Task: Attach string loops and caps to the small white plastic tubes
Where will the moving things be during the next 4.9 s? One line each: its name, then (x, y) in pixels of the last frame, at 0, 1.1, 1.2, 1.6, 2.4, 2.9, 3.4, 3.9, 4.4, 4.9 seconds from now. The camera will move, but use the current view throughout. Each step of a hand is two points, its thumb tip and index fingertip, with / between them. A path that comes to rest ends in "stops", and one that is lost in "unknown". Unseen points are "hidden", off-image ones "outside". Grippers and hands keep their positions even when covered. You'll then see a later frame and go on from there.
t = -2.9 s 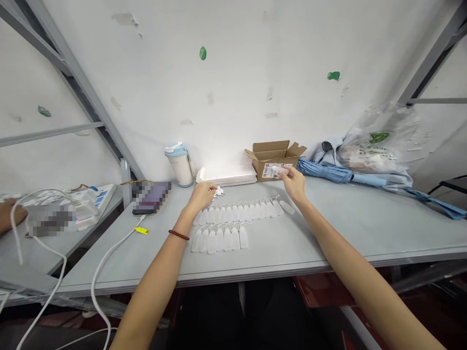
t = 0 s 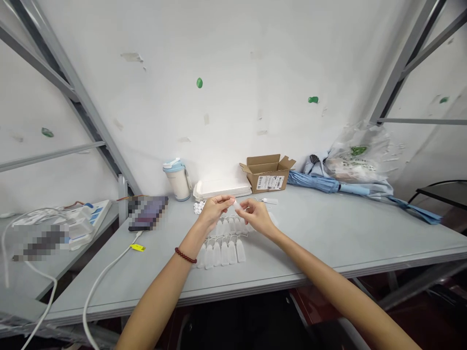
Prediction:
small white plastic tube: (238, 206) (236, 201) (236, 201) (234, 204) (239, 207) (240, 208) (241, 206) (242, 207) (264, 188) (272, 194)
small white cap: (233, 200) (230, 199) (230, 199) (229, 203) (232, 206) (235, 207) (237, 205) (237, 205) (260, 185) (266, 192)
left hand: (236, 201)/(235, 200) (232, 196)/(227, 207) (232, 197)/(227, 208) (233, 196)/(227, 211) (236, 208)/(234, 212) (237, 203)/(234, 212) (237, 203)/(237, 211) (241, 208)/(237, 211) (222, 201)/(221, 203) (228, 208)/(229, 209)
right hand: (236, 210)/(240, 211) (236, 204)/(237, 203) (236, 204)/(237, 203) (238, 204)/(237, 207) (236, 209)/(241, 208) (236, 209)/(245, 210) (241, 203)/(244, 203) (240, 202)/(248, 204) (263, 192)/(267, 192) (273, 197)/(272, 193)

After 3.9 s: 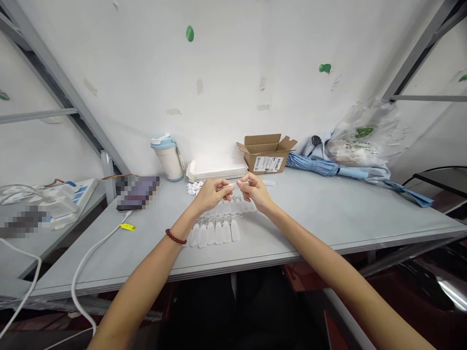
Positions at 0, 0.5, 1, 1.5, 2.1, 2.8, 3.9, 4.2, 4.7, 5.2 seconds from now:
small white plastic tube: (239, 186) (263, 168) (270, 174) (265, 177) stops
small white plastic tube: hidden (269, 200) (269, 200) (269, 200) (269, 200) (270, 200) (240, 183) (238, 185) (236, 188) (231, 190)
small white cap: (233, 185) (258, 165) (263, 173) (260, 176) (259, 175) hidden hidden hidden hidden hidden
small white cap: hidden hidden hidden hidden (202, 178) (209, 182) (230, 181) (231, 183) (229, 186) (224, 189)
left hand: (237, 187)/(233, 191) (217, 181)/(216, 183) (223, 188)/(225, 189) (206, 181)/(207, 179) (205, 179)/(205, 177) (213, 183)/(213, 180) (233, 183)/(234, 177) (232, 185)/(233, 181) (229, 183)/(231, 184) (228, 177)/(225, 192)
right hand: (237, 181)/(245, 184) (260, 172)/(265, 172) (270, 179)/(270, 175) (267, 182)/(266, 180) (266, 178)/(263, 173) (268, 195)/(277, 199) (236, 187)/(240, 184) (235, 189)/(236, 186) (234, 191)/(232, 186) (234, 191)/(229, 188)

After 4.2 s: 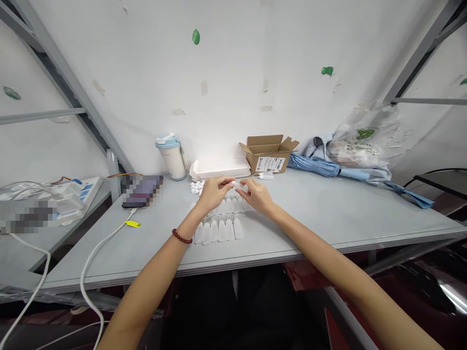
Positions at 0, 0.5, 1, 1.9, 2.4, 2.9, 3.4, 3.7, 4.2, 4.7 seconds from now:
left hand: (235, 185)/(236, 181) (232, 183)/(234, 184) (232, 177)/(228, 191) (235, 186)/(235, 187) (235, 185)/(234, 189) (235, 178)/(230, 191) (234, 179)/(232, 190) (236, 186)/(233, 193) stops
right hand: (237, 189)/(238, 185) (237, 190)/(235, 185) (236, 191)/(232, 187) (238, 187)/(234, 189) (239, 186)/(235, 189) (239, 183)/(238, 189) (240, 180)/(243, 192) (239, 180)/(245, 192) (241, 181)/(241, 190) (239, 189)/(236, 188)

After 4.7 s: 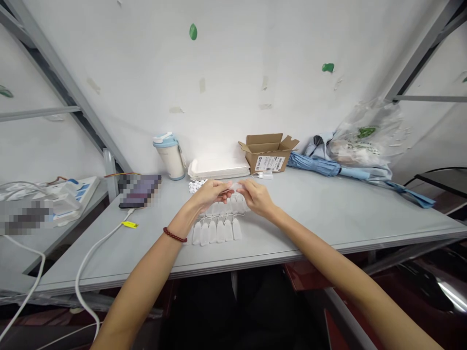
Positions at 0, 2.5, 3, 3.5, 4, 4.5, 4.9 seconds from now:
small white plastic tube: (237, 187) (266, 173) stops
small white plastic tube: hidden (266, 201) (261, 182) (242, 188) (238, 187) stops
small white cap: hidden hidden (215, 184) (233, 186) (230, 185) (230, 188) (231, 189)
right hand: (238, 188)/(235, 187) (261, 201)/(272, 205) (260, 189)/(264, 192) (239, 191)/(243, 189) (237, 190)/(238, 188) stops

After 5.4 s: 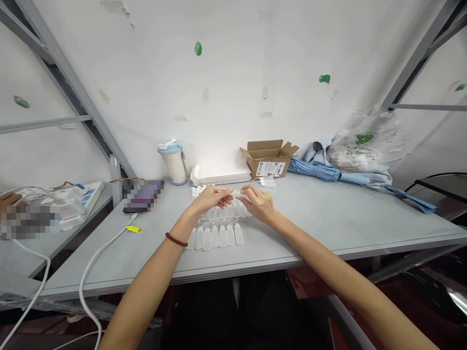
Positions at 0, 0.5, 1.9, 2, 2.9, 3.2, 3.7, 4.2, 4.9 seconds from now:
small white plastic tube: (239, 193) (239, 194) (239, 193) (238, 192) (240, 191) (251, 181) (268, 182) stops
small white cap: (233, 193) (232, 193) (233, 192) (234, 192) (235, 191) (246, 182) (262, 180) (263, 181) hidden
small white cap: hidden hidden hidden hidden hidden hidden hidden (210, 190) (221, 186)
left hand: (235, 190)/(233, 201) (235, 188)/(233, 198) (237, 192)/(236, 196) (238, 193)/(237, 195) (238, 194)/(237, 196) (221, 186)/(222, 187) (207, 193)/(212, 193) (209, 193)/(213, 193) (225, 188)/(225, 186)
right hand: (238, 195)/(241, 196) (239, 195)/(243, 195) (240, 194)/(238, 192) (241, 194)/(239, 193) (242, 188)/(242, 197) (254, 181)/(251, 184) (271, 186)/(267, 183) (271, 189)/(267, 186) (261, 200)/(267, 206)

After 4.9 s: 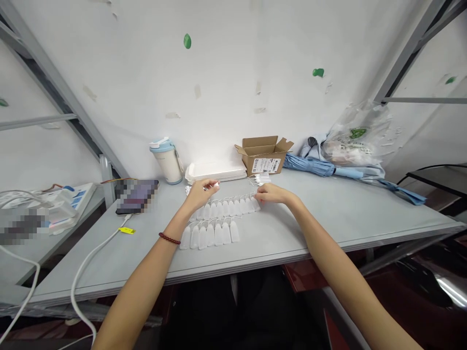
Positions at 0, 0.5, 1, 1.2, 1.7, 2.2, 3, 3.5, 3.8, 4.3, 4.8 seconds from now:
small white plastic tube: (255, 203) (253, 187) (239, 188) (236, 189) (235, 192) stops
small white cap: (216, 185) (223, 189) (228, 186) (228, 187) (227, 192) stops
left hand: (220, 186)/(220, 184) (227, 190)/(225, 188) (231, 188)/(228, 186) (231, 189)/(226, 188) (231, 191)/(226, 190) (231, 192)/(228, 189) (232, 192)/(228, 202) (231, 190)/(229, 197) (233, 192)/(229, 205) (231, 186)/(229, 202) (231, 187)/(231, 201)
right hand: (257, 197)/(263, 203) (256, 194)/(261, 197) (238, 192)/(241, 190) (236, 193)/(239, 191) (234, 194)/(236, 193) (235, 194)/(237, 191) (238, 193)/(236, 194) (237, 193)/(236, 192) (237, 194)/(235, 194) stops

